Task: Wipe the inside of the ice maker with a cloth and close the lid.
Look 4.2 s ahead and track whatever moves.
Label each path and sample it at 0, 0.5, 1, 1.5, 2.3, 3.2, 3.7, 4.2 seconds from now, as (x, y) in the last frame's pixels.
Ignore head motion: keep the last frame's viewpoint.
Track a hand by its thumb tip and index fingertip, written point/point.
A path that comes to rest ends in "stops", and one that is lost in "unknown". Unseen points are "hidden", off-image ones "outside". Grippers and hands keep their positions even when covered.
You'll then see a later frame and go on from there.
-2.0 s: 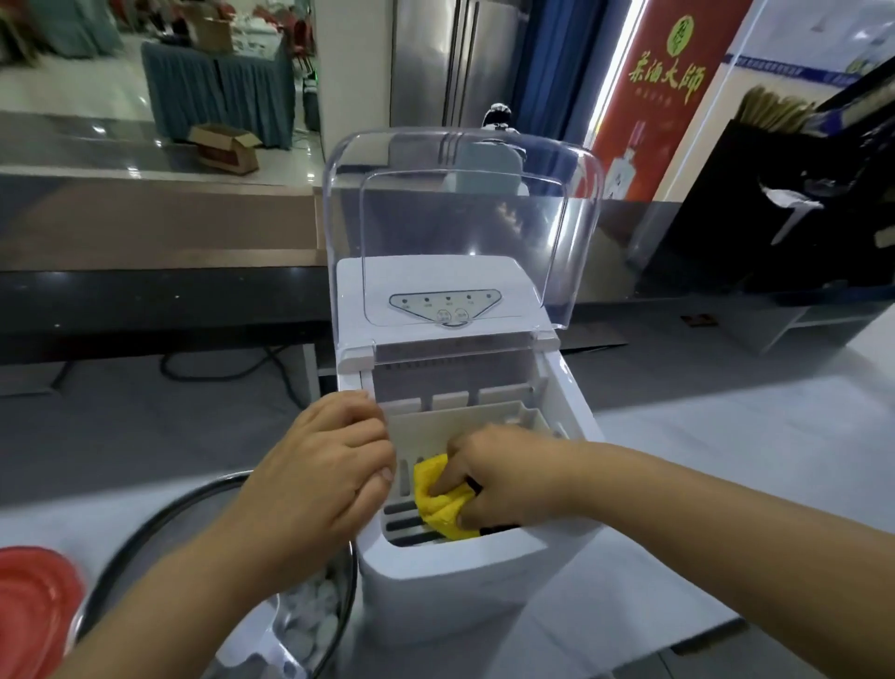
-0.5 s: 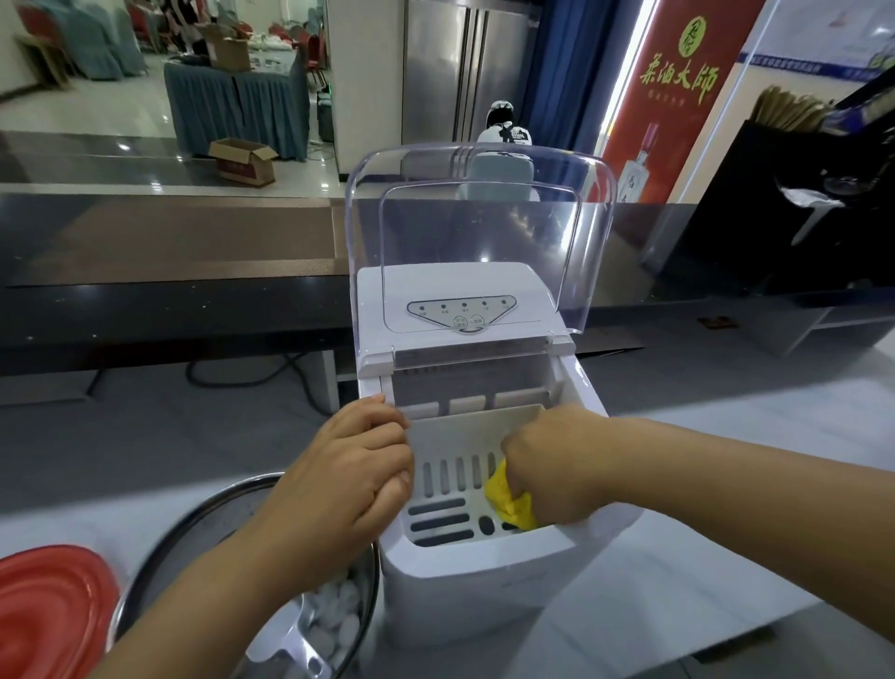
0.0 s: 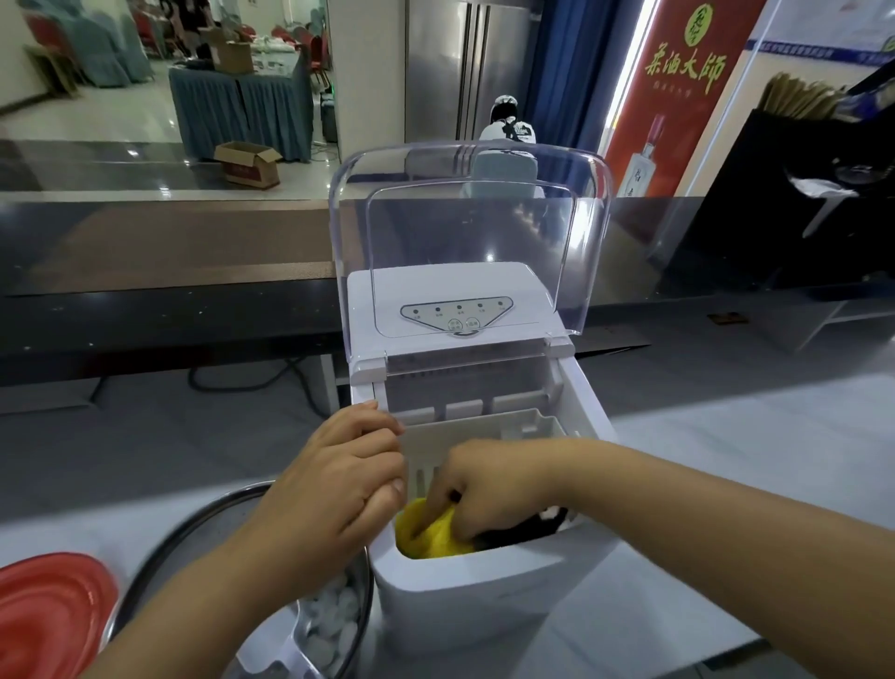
yellow and dark gray cloth: (447, 531) (439, 509) (431, 398) (427, 405) (411, 417) (476, 397) (472, 408) (499, 403)
clear plastic ice maker lid: (467, 246) (467, 246) (467, 246) (508, 440) (495, 276) (490, 268) stops
left hand: (395, 470)/(402, 503) (399, 475)/(402, 504) (394, 477)/(401, 510) (411, 463)/(417, 459) (376, 337)/(398, 341) (375, 330)/(392, 336) stops
right hand: (455, 522)/(418, 522) (449, 473)/(431, 471) (443, 450)/(442, 424) (417, 467)/(407, 397) (406, 439)/(401, 398) (518, 443)/(497, 394) (493, 460)/(478, 411) (526, 418)/(503, 386)

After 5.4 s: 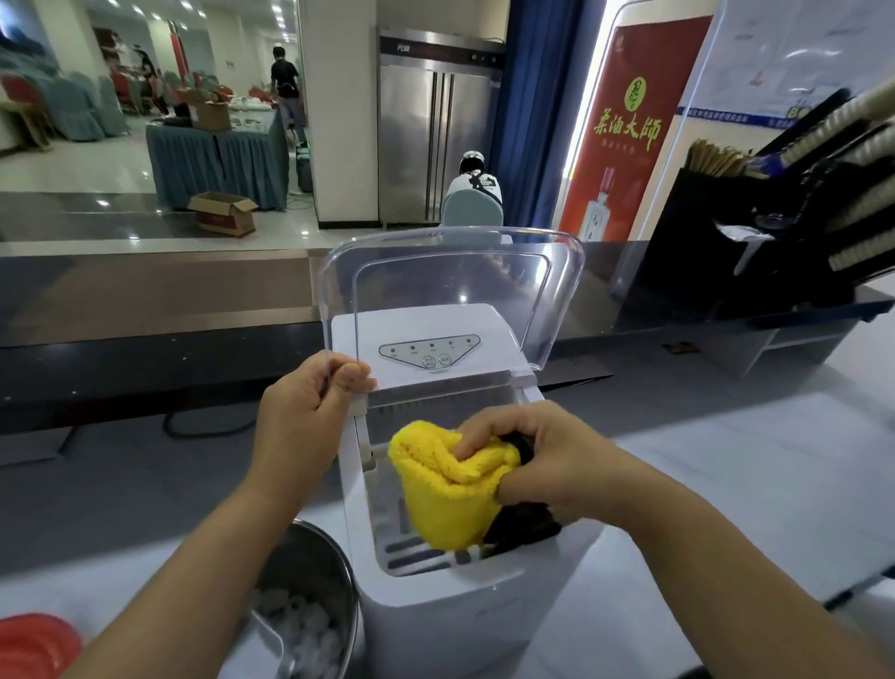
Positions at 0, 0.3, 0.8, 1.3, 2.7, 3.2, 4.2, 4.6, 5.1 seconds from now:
yellow and dark gray cloth: (461, 487) (552, 449) (564, 464) (414, 361) (718, 602) (733, 585) (889, 615) outside outside
clear plastic ice maker lid: (447, 305) (446, 309) (447, 310) (451, 308) (494, 487) (475, 494) stops
left hand: (354, 364)/(369, 376) (354, 367)/(369, 378) (351, 361)/(366, 377) (344, 391)/(365, 377) (503, 496)/(503, 460) (758, 673)/(714, 590) (841, 501)/(835, 505) outside (775, 501)/(833, 509)
right hand: (498, 492)/(457, 466) (569, 446)/(543, 398) (586, 471)/(569, 421) (417, 373)/(416, 305) (744, 598)/(740, 553) (747, 578)/(700, 513) outside outside outside

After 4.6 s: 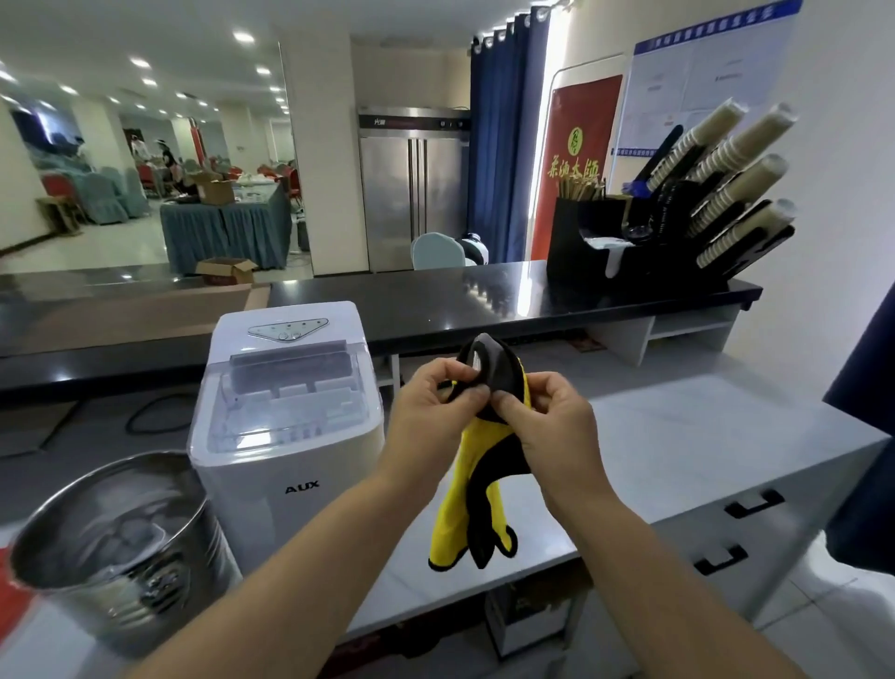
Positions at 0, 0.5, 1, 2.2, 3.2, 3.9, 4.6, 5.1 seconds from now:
yellow and dark gray cloth: (481, 451) (497, 454) (473, 507) (409, 466) (486, 480) (490, 475) (489, 510) (491, 527)
left hand: (484, 389)/(478, 379) (385, 358)/(388, 349) (453, 426)/(470, 424) (422, 342)/(430, 334) (428, 391)/(441, 373) (438, 399)/(447, 400) (438, 497)/(454, 494) (459, 496)/(452, 496)
right hand: (496, 392)/(504, 390) (602, 363)/(595, 357) (600, 348)/(588, 349) (495, 444)/(481, 429) (557, 387)/(540, 349) (542, 396)/(531, 388) (537, 481)/(528, 475) (532, 478)/(528, 475)

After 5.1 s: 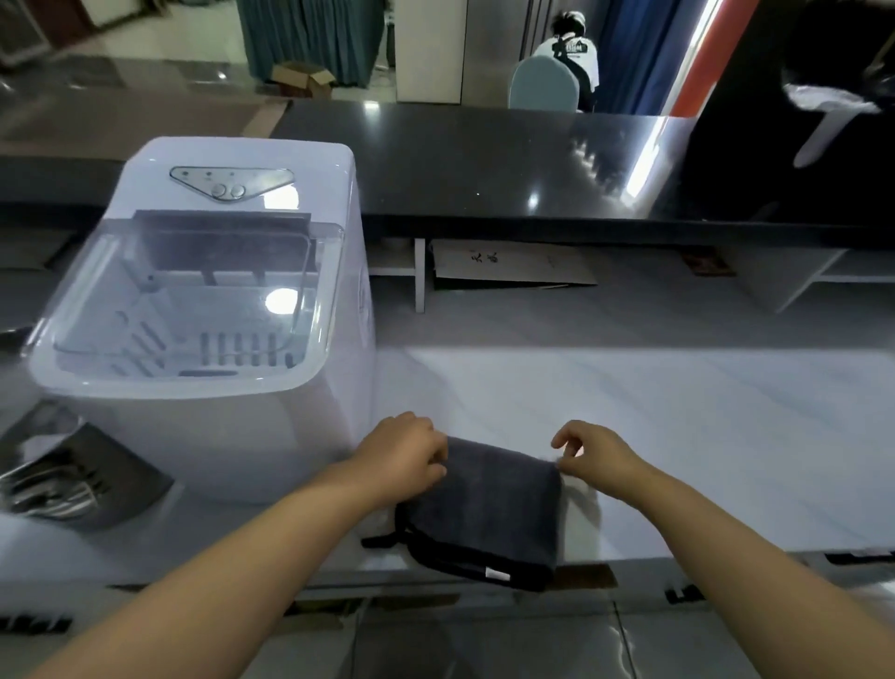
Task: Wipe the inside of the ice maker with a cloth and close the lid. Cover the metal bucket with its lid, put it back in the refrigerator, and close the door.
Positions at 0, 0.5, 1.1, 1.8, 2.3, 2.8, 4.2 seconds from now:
yellow and dark gray cloth: (481, 510) (483, 479) (468, 465) stops
left hand: (447, 465)/(441, 456) (421, 417)/(424, 414) (429, 410)/(442, 407) (280, 527)/(292, 523) outside/(4, 568) outside outside
right hand: (559, 460)/(554, 454) (561, 440)/(556, 435) (511, 393)/(495, 390) (369, 366)/(348, 352) (62, 455)/(17, 446) outside outside

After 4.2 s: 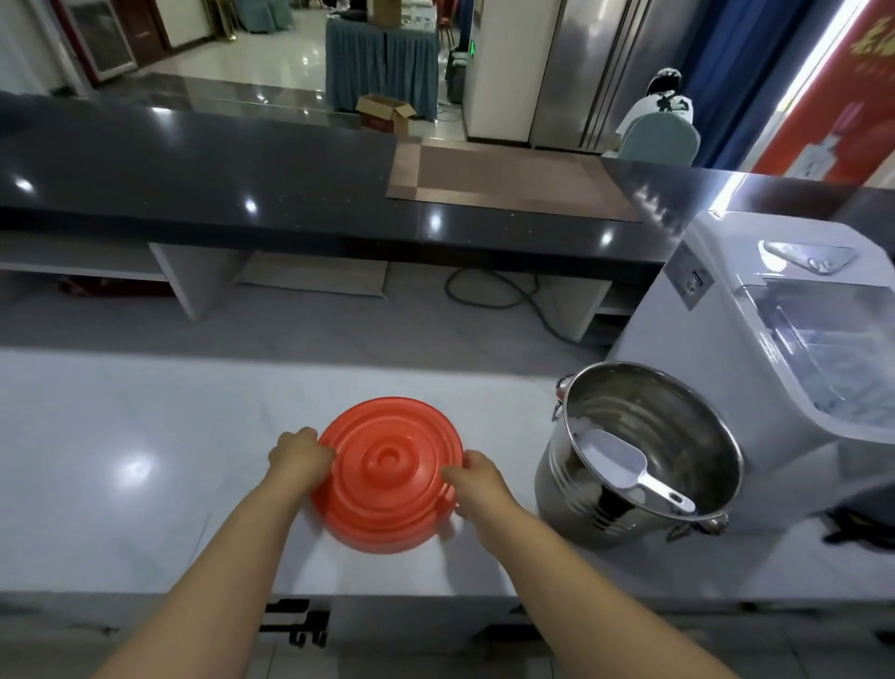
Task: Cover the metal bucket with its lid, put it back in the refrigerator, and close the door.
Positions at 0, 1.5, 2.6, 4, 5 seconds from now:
round red lid: (387, 470) (648, 431) (611, 424) (671, 521) outside
metal ice bucket: (638, 456) (638, 456) (582, 501) (613, 601) outside
left hand: (321, 452)/(315, 450) (564, 410)/(569, 362) (546, 393)/(545, 360) (607, 455)/(616, 478) outside
right hand: (443, 475)/(439, 472) (747, 473)/(768, 442) (703, 456)/(696, 431) (782, 581)/(778, 600) outside

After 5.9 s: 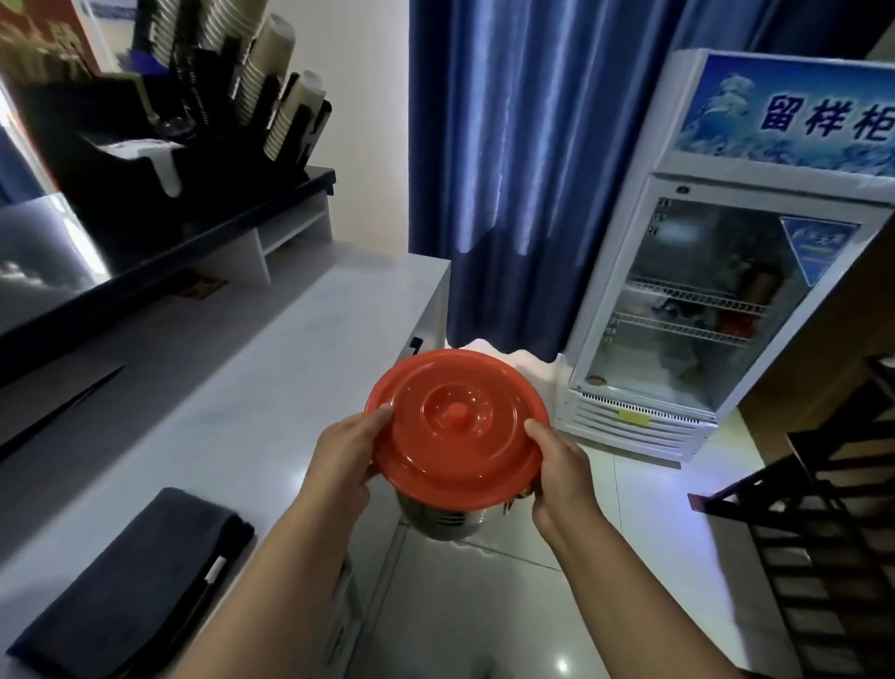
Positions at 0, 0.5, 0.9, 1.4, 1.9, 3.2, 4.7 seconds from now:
round red lid: (457, 426) (496, 298) (479, 252) (436, 202) (415, 197) (420, 187) hidden
metal ice bucket: (447, 510) (505, 338) (487, 281) (438, 223) (418, 214) (421, 211) hidden
left hand: (390, 403)/(400, 415) (440, 303)/(448, 312) (434, 259)/(440, 267) (402, 208)/(408, 212) (384, 205)/(389, 208) (462, 168)/(472, 169) (649, 177)/(647, 179)
right hand: (524, 423)/(516, 431) (534, 304)/(532, 308) (510, 265)/(510, 267) (466, 219)/(466, 220) (440, 213)/(441, 211) (501, 203)/(497, 202) (681, 219)/(680, 213)

